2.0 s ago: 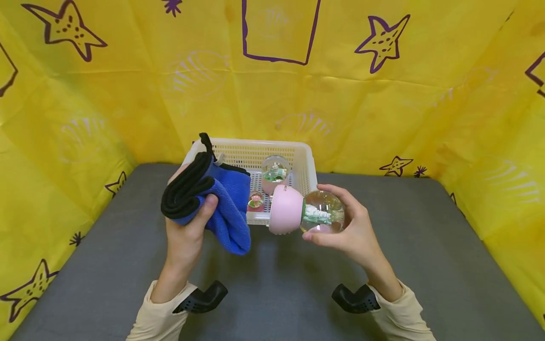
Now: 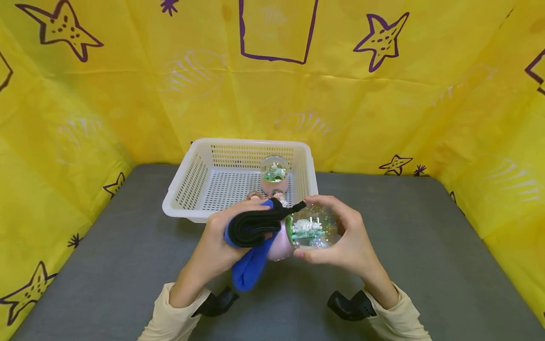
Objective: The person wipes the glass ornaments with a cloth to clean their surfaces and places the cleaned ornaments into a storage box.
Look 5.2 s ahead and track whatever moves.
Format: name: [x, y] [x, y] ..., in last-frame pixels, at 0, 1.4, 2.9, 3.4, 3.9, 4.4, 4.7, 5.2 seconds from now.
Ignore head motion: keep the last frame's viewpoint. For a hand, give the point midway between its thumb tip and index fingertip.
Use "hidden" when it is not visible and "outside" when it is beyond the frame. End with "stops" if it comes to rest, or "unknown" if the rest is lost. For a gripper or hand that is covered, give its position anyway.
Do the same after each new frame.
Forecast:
blue cloth with black edging: [254, 239] [243, 243] hidden [263, 247] [240, 234] [251, 235] [263, 231] [282, 228]
large snow globe with pink base: [302, 232] [294, 257] [310, 235] [312, 213] [299, 240] [307, 231] [314, 216] [316, 217]
right hand: [299, 228] [293, 265] [323, 238] [323, 223] [307, 237] [311, 219] [316, 208] [319, 207]

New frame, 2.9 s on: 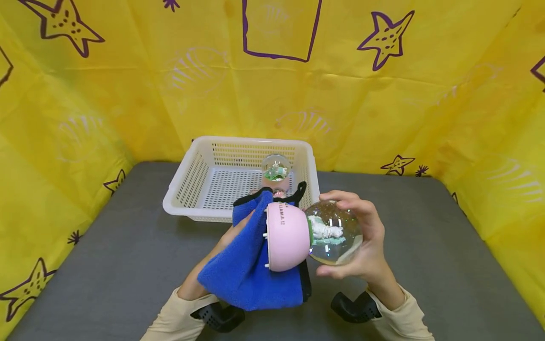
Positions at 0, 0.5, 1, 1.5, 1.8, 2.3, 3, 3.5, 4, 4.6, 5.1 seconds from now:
blue cloth with black edging: hidden [265, 247] [242, 233] [253, 234] [265, 230] [284, 227] [262, 227] [252, 225] [246, 224] [216, 214] [196, 208]
large snow globe with pink base: [313, 234] [314, 213] [301, 239] [309, 230] [316, 216] [318, 216] [309, 220] [306, 225] [305, 227] [305, 220] [286, 184]
right hand: [326, 238] [326, 223] [309, 236] [313, 219] [318, 207] [321, 206] [314, 212] [310, 227] [304, 234] [310, 219] [288, 182]

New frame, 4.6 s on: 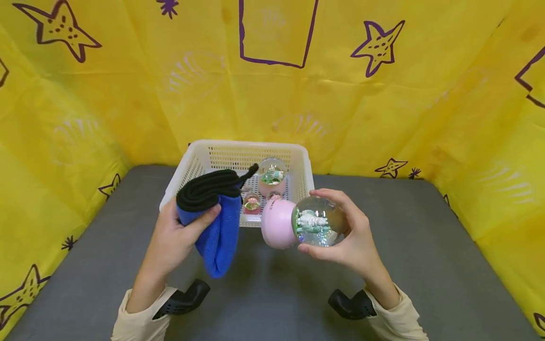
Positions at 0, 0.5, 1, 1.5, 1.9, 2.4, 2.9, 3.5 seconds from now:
blue cloth with black edging: [213, 218] [194, 211] [173, 208] [160, 208] [162, 208] [172, 210] [184, 216] hidden
large snow globe with pink base: [301, 223] [282, 187] [242, 181] [217, 187] [214, 193] [214, 194] [219, 193] [219, 193]
left hand: [214, 204] [189, 198] [168, 194] [158, 192] [162, 193] [171, 195] [186, 202] unknown
right hand: [306, 222] [285, 185] [240, 175] [210, 185] [205, 193] [202, 195] [224, 197] unknown

